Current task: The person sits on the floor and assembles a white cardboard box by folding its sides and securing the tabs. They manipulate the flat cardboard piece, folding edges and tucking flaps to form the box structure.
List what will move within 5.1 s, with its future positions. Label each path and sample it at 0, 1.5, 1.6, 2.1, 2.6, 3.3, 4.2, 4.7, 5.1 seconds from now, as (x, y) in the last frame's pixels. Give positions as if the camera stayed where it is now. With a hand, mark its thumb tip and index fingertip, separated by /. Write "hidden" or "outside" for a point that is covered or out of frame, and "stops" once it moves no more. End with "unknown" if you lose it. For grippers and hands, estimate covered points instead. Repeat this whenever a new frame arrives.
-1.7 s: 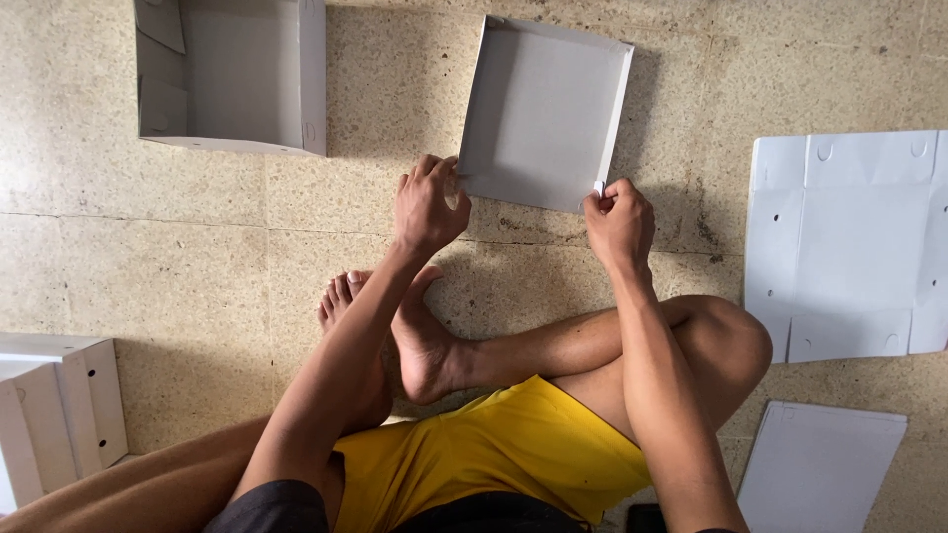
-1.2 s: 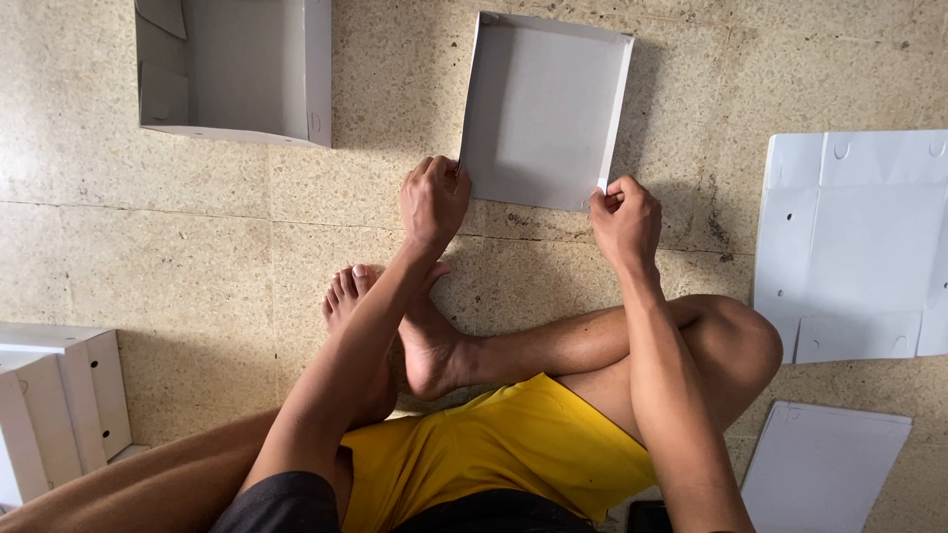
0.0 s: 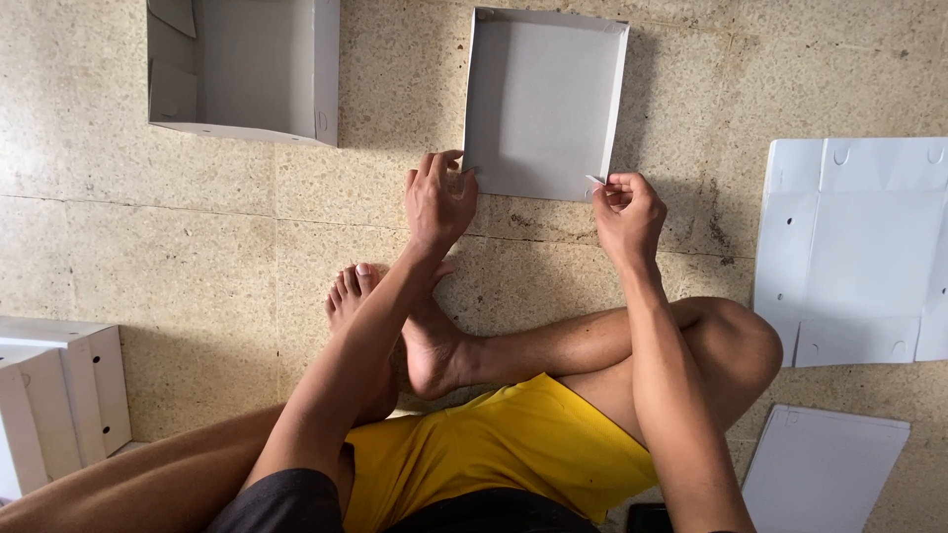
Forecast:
shallow white cardboard box lid: (544, 104) (553, 101) (554, 101) (552, 96) (552, 98) (547, 105) (545, 105) (550, 136) (531, 126)
left hand: (471, 176)/(461, 156) (497, 198)/(468, 140) (500, 203)/(468, 137) (495, 195)/(465, 138) (492, 183)/(470, 154) (486, 178)/(470, 150) (481, 181)/(470, 149) (525, 249)/(509, 220) (548, 229)/(544, 220)
right hand: (598, 189)/(608, 182) (583, 192)/(621, 170) (567, 204)/(615, 165) (586, 185)/(620, 149) (578, 190)/(624, 152) (582, 191)/(601, 171) (591, 189)/(606, 169) (609, 186)/(669, 149) (571, 199)/(594, 170)

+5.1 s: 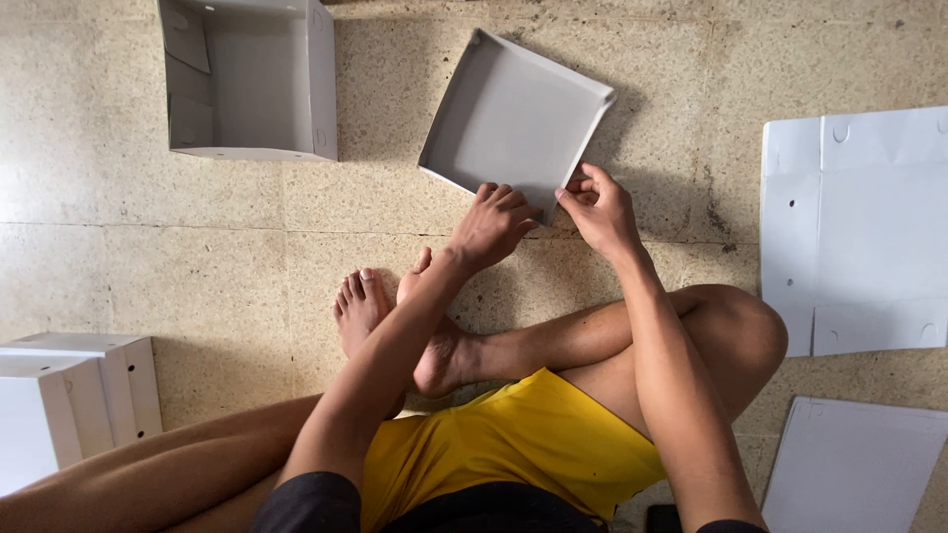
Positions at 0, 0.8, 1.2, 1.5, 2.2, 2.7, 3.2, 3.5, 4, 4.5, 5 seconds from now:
shallow white cardboard box lid: (514, 127) (478, 134) (478, 132) (476, 130) (473, 125) (474, 125) (471, 135) (479, 137) (506, 119) (512, 84) (520, 98)
left hand: (539, 226)/(534, 218) (534, 214)/(535, 207) (545, 207)/(539, 200) (548, 203)/(545, 195) (550, 203)/(549, 192) (544, 204)/(545, 199) (539, 209)/(538, 206) (538, 216)/(535, 217) (537, 226)/(537, 225) (471, 182)/(468, 178) (474, 186)/(441, 136)
right hand: (558, 195)/(581, 166) (555, 199)/(553, 202) (543, 197)/(542, 203) (550, 199)/(547, 200) (551, 197)/(547, 196) (551, 200)/(549, 196) (546, 214)/(538, 208) (546, 218)/(543, 214) (576, 202)/(569, 186) (585, 182)/(591, 150) (579, 184)/(586, 151)

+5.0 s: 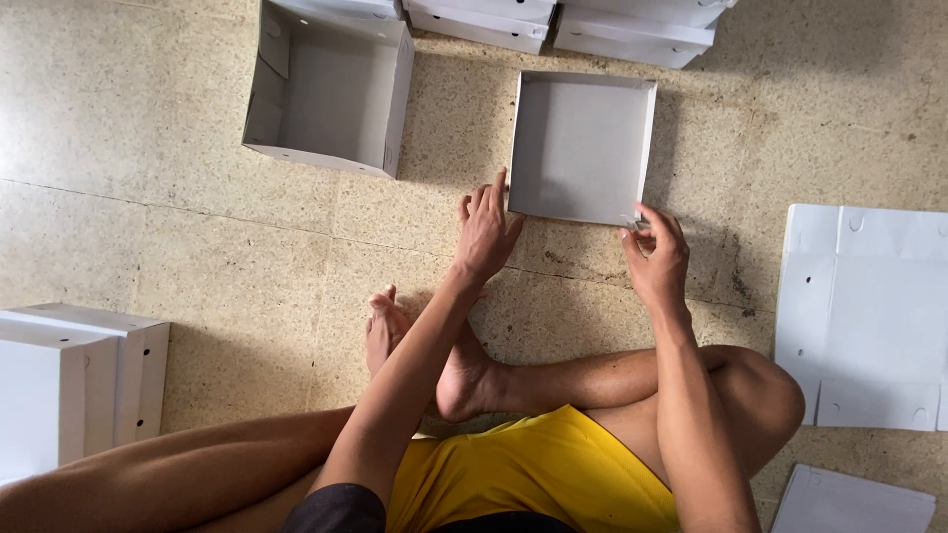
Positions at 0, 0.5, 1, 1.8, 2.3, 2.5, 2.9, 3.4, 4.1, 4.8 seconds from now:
left hand: (524, 220)/(502, 171) (525, 218)/(507, 183) (518, 215)/(508, 192) (527, 230)/(496, 171) (524, 216)/(508, 175) (522, 217)/(509, 184) (519, 216)/(511, 192) (517, 214)/(511, 192) (513, 212)/(504, 189) (509, 205)/(506, 197)
right hand: (625, 234)/(636, 205) (620, 236)/(623, 230) (616, 242)/(633, 219) (612, 253)/(643, 222) (609, 254)/(632, 210) (609, 258)/(629, 223) (605, 233)/(622, 210) (608, 237)/(627, 209) (608, 235)/(638, 208) (617, 228)/(630, 214)

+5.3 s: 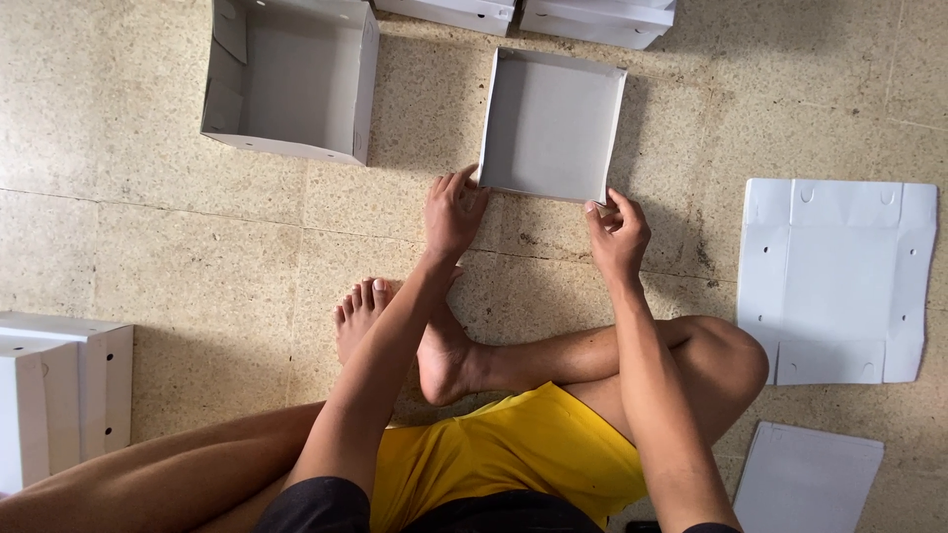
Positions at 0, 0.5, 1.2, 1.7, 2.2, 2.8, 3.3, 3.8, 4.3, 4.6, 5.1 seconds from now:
shallow white cardboard box lid: (551, 126) (551, 127) (524, 141) (542, 131) (546, 132) (503, 126) (525, 150) (534, 132) stops
left hand: (487, 190)/(477, 168) (489, 190)/(483, 174) (483, 188)/(454, 156) (496, 208)/(475, 165) (491, 199)/(477, 167) (494, 190)/(465, 168) (480, 202)/(463, 154) (489, 208)/(476, 166) (487, 200)/(473, 160) stops
right hand: (588, 207)/(606, 192) (588, 205)/(601, 186) (586, 215)/(624, 170) (586, 207)/(605, 183) (574, 211)/(600, 187) (597, 218)/(576, 225) (584, 218)/(611, 170) (572, 209)/(588, 188) stops

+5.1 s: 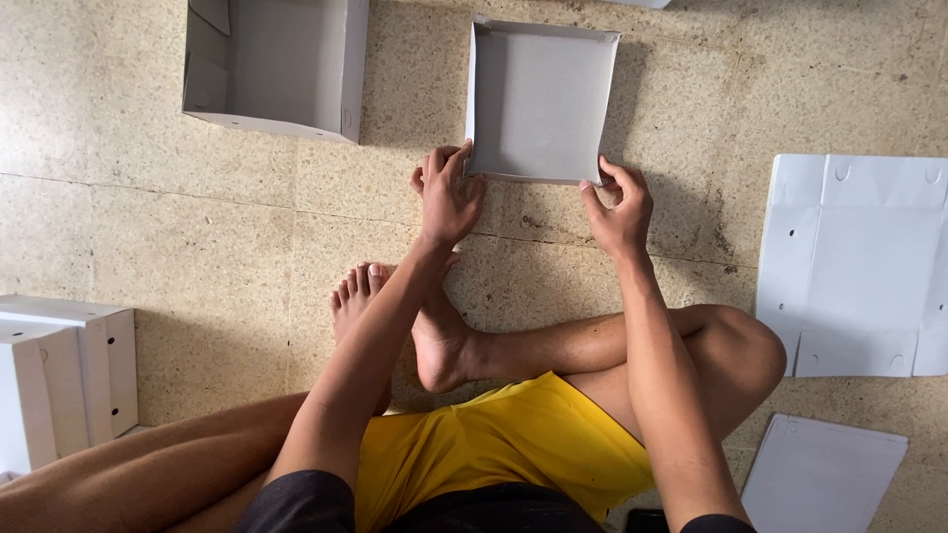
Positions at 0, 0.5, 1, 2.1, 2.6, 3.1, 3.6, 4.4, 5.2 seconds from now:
shallow white cardboard box lid: (539, 102) (541, 101) (541, 102) (509, 116) (553, 115) (512, 95) (522, 110) (476, 177) (478, 175)
left hand: (483, 183)/(471, 146) (484, 183)/(467, 148) (489, 172)/(474, 159) (470, 168)/(433, 134) (500, 198)/(470, 127) (487, 181)/(455, 129) (498, 183)/(470, 140) (562, 183)/(549, 173) (570, 184)/(572, 180)
right hand: (581, 186)/(598, 161) (582, 187)/(604, 161) (585, 182)/(606, 160) (618, 177)/(640, 142) (620, 176)/(634, 143) (609, 186)/(637, 136) (590, 179)/(595, 155) (573, 185)/(576, 174) (569, 175)/(570, 163)

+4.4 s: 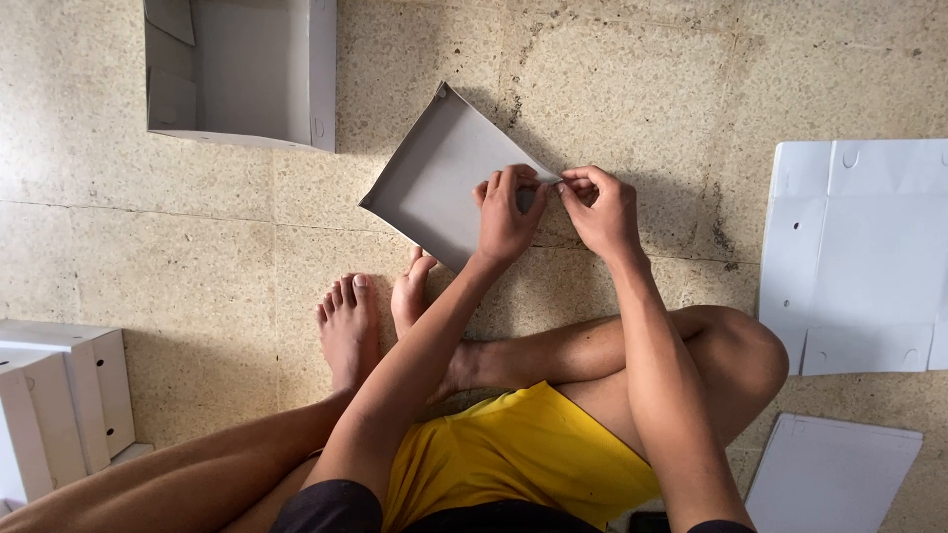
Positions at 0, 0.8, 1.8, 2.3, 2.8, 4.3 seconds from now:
left hand: (547, 187)/(533, 176) (555, 187)/(558, 182) (557, 186)/(557, 179) (554, 179)/(558, 174) (556, 175)/(562, 169) (566, 172)/(569, 170)
right hand: (559, 188)/(561, 176) (553, 178)/(555, 164) (562, 181)/(568, 165) (564, 181)/(572, 164) (568, 178)/(570, 162) (568, 175)/(585, 149)

